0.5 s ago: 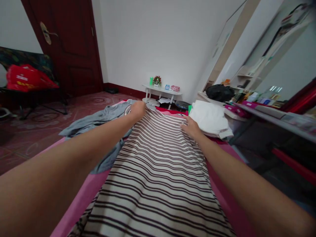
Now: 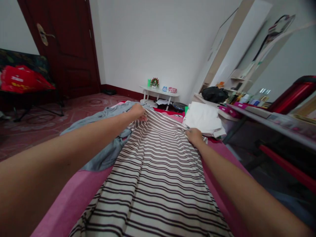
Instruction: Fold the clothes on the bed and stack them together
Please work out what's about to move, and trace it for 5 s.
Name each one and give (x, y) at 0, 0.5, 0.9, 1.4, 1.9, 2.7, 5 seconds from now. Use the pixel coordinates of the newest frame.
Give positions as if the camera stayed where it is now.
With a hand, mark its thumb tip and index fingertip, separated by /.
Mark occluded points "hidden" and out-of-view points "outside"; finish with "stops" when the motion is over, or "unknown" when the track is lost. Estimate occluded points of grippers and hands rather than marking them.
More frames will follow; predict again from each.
black and white striped shirt: (157, 168) (158, 174) (158, 177) (157, 174) (156, 172) (156, 172) (166, 165)
left hand: (146, 111)/(146, 113) (151, 122)/(154, 114) outside/(119, 201) unknown
right hand: (187, 130)/(188, 132) (186, 133)/(186, 124) (218, 232)/(199, 202) unknown

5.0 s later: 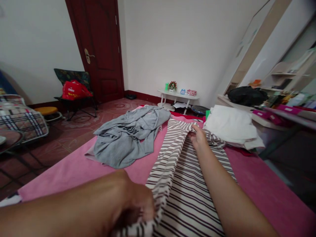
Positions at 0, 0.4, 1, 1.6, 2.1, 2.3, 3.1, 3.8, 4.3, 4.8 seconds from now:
black and white striped shirt: (183, 174) (184, 167) (185, 171) (185, 171) (185, 171) (185, 171) (191, 183) (184, 192) (183, 188) (177, 177)
right hand: (191, 125)/(193, 125) (190, 133)/(198, 128) (190, 132)/(187, 125) (169, 127)/(169, 123) (176, 139)/(175, 132) (183, 149)/(180, 141) (218, 132)/(219, 133) (233, 216)/(230, 202) unknown

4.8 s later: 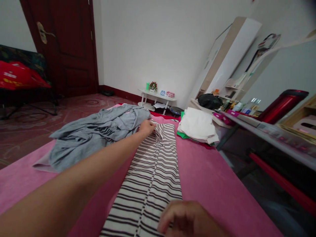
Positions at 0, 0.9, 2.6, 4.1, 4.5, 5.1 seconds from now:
black and white striped shirt: (153, 174) (153, 170) (156, 166) (152, 167) stops
right hand: (164, 233)/(164, 232) (165, 133)/(163, 130) (163, 134)/(164, 129) (163, 134)/(164, 129) (165, 134)/(164, 130) (166, 135)/(163, 128)

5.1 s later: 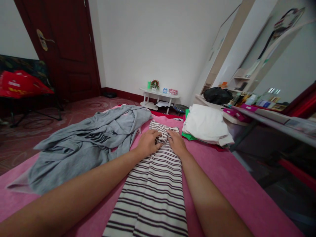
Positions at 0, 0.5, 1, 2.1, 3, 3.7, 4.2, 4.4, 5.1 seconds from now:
left hand: (161, 143)/(162, 136) (151, 136)/(157, 135) (158, 140)/(156, 141) (162, 147)/(159, 141) stops

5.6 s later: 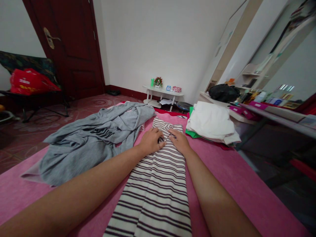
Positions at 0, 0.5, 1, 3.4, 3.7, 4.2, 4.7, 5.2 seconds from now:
black and white striped shirt: (157, 178) (157, 178) (157, 178) (154, 197) (159, 177) (158, 180) (155, 189) (157, 184)

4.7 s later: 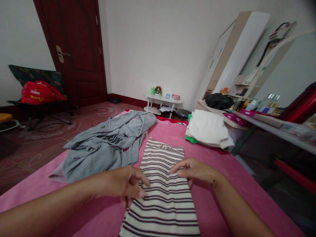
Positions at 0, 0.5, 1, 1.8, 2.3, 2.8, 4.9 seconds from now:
black and white striped shirt: (162, 184) (162, 184) (170, 150) (167, 156) (166, 153) (167, 153) hidden
left hand: (147, 198)/(150, 190) (150, 153)/(150, 143) (167, 122)/(166, 114) (174, 153)/(177, 143) (159, 149)/(154, 140) (157, 154)/(152, 155) (177, 163)/(171, 169)
right hand: (178, 175)/(171, 174) (180, 154)/(182, 147) (193, 129)/(194, 127) (179, 145)/(175, 139) (179, 150)/(184, 145) (179, 153)/(182, 150) unknown

